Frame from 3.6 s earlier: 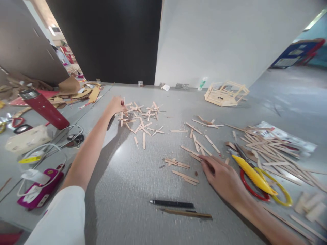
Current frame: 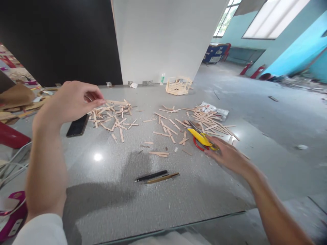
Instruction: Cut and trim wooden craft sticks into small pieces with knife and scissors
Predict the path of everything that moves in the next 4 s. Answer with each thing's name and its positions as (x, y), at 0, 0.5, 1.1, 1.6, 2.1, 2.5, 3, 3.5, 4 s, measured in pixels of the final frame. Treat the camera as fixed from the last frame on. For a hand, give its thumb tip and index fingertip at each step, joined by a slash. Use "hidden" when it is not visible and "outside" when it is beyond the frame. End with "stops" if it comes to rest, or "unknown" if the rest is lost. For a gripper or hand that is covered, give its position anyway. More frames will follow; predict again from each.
yellow utility knife: (198, 137) (199, 128) (202, 126) (225, 102) (194, 121) (195, 121) stops
yellow-handled scissors: (206, 138) (204, 135) (198, 137) (214, 119) (209, 121) (204, 123) stops
red-handled scissors: (198, 142) (198, 142) (195, 131) (215, 111) hidden hidden hidden (195, 127) (195, 127)
crossed wooden stick piece: (115, 102) (113, 104) (112, 103) (116, 105) (125, 113) (124, 114) (126, 116) (108, 106) (113, 109)
flat wooden craft stick: hidden hidden hidden hidden hidden (175, 117) (166, 125) (159, 134) (158, 135)
left hand: (106, 102)/(102, 105) (105, 102)/(102, 105) (105, 102)/(102, 104) (111, 104)/(108, 107) (118, 110)/(116, 113) (119, 112)/(117, 116) (122, 114)/(119, 118) (103, 106)/(101, 108) (110, 111)/(109, 112)
right hand: (207, 148)/(206, 139) (203, 136)/(202, 134) (205, 139)/(206, 141) (227, 110)/(225, 115) (191, 124)/(193, 126) (176, 118)/(176, 121) (174, 125)/(169, 126) (165, 138)/(162, 140) (165, 140)/(161, 141)

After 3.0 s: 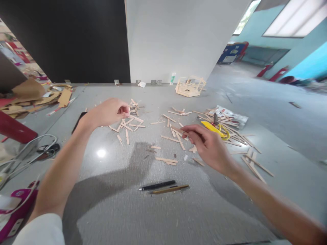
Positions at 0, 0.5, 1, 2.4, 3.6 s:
crossed wooden stick piece: (134, 118) (115, 106) (121, 109) (131, 121) (140, 142)
flat wooden craft stick: (178, 131) (169, 139) stops
left hand: (129, 115)/(126, 120) (110, 105)/(108, 107) (117, 111)/(116, 112) (129, 123)/(125, 122) (139, 141)/(132, 142)
right hand: (188, 131)/(181, 131) (174, 144)/(171, 145) (174, 146)/(170, 146) (170, 169)/(167, 168) (167, 167)/(162, 164)

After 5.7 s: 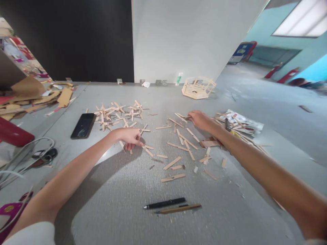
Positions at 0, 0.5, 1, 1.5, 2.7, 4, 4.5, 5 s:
crossed wooden stick piece: (146, 148) (148, 150) (148, 150) (146, 151) (146, 164) stops
joined wooden stick piece: hidden (190, 124) (192, 129) (194, 133) stops
crossed wooden stick piece: hidden hidden hidden hidden (106, 100) (116, 107) (108, 100) (109, 104)
left hand: (147, 149)/(134, 149) (146, 149)/(134, 149) (146, 148)/(134, 149) (143, 150)/(135, 149) (109, 108)/(106, 101) (116, 110)/(119, 105) (106, 99)/(113, 98) (106, 114)/(114, 102)

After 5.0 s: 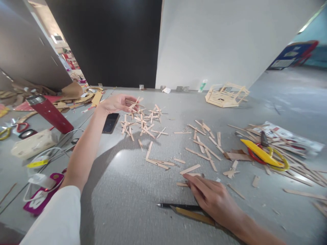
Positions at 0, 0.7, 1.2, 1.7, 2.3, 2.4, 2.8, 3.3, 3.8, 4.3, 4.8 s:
crossed wooden stick piece: (135, 104) (141, 111) hidden hidden hidden hidden hidden hidden hidden hidden hidden
flat wooden craft stick: hidden hidden hidden hidden hidden (163, 127) (164, 124) (192, 137) (198, 169) (208, 160) (198, 170)
left hand: (132, 112)/(138, 103) (141, 115)/(145, 109) (140, 120)/(141, 120) (163, 123)/(161, 119) unknown
right hand: (193, 184)/(184, 176) (194, 184)/(184, 176) (194, 184)/(183, 177) (193, 182)/(183, 176) (193, 184)/(182, 178) (194, 184)/(182, 178) (193, 184)/(183, 177) (196, 182)/(185, 176) (208, 202)/(194, 188) (203, 193)/(200, 175) (208, 176)/(208, 162)

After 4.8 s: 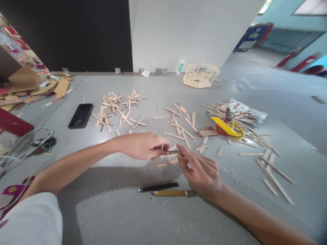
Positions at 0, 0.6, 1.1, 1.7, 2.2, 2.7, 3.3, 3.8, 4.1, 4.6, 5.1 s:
crossed wooden stick piece: (141, 152) (141, 152) (141, 152) (141, 152) (141, 152) (141, 152) (148, 146) (150, 141) (153, 146) (161, 157) (162, 151)
flat wooden craft stick: (171, 152) (165, 149) (166, 148) (174, 150) (176, 143) (178, 145) (177, 140) (184, 137) (180, 136) (174, 135) (183, 143)
left hand: (161, 152)/(161, 158) (151, 136)/(155, 140) (146, 122)/(154, 116) (133, 153)/(130, 143) (140, 141)/(138, 139) (137, 135)/(140, 135) (140, 146)/(138, 145) (143, 138)/(142, 139) (146, 147)/(152, 148) (164, 159)/(162, 163) (163, 160)/(160, 168)
right hand: (181, 156)/(179, 144) (179, 156)/(174, 147) (180, 156)/(176, 153) (181, 152)/(178, 148) (183, 147)/(179, 141) (181, 148)/(180, 147) (181, 147)/(181, 149) (180, 149)/(179, 149) (179, 147)/(177, 148) (173, 144)/(169, 146) (175, 153)/(174, 155)

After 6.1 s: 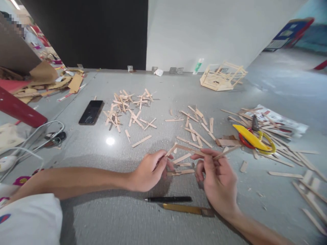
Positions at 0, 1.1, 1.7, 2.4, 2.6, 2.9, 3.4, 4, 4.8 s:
crossed wooden stick piece: (171, 150) (179, 159) (178, 157) (170, 162) (171, 166) (171, 167) (171, 161) (171, 161) (179, 160)
flat wooden craft stick: (190, 150) (199, 157) (200, 168) (191, 166) (190, 163) (194, 155) (199, 151) (185, 160) (194, 148)
left hand: (167, 157)/(173, 163) (173, 164)/(176, 174) (173, 162)/(175, 158) (173, 160)/(169, 166) (178, 167)/(173, 172) (179, 170)/(171, 175) (178, 164)/(173, 167) (177, 164)/(174, 161) (177, 165)/(181, 171)
right hand: (206, 155)/(201, 153) (206, 158)/(198, 156) (188, 169)/(182, 163) (184, 173)/(179, 162) (184, 171)/(179, 166) (186, 166)/(188, 178) (190, 163)/(185, 167) (179, 166)/(179, 175) (188, 159)/(185, 169)

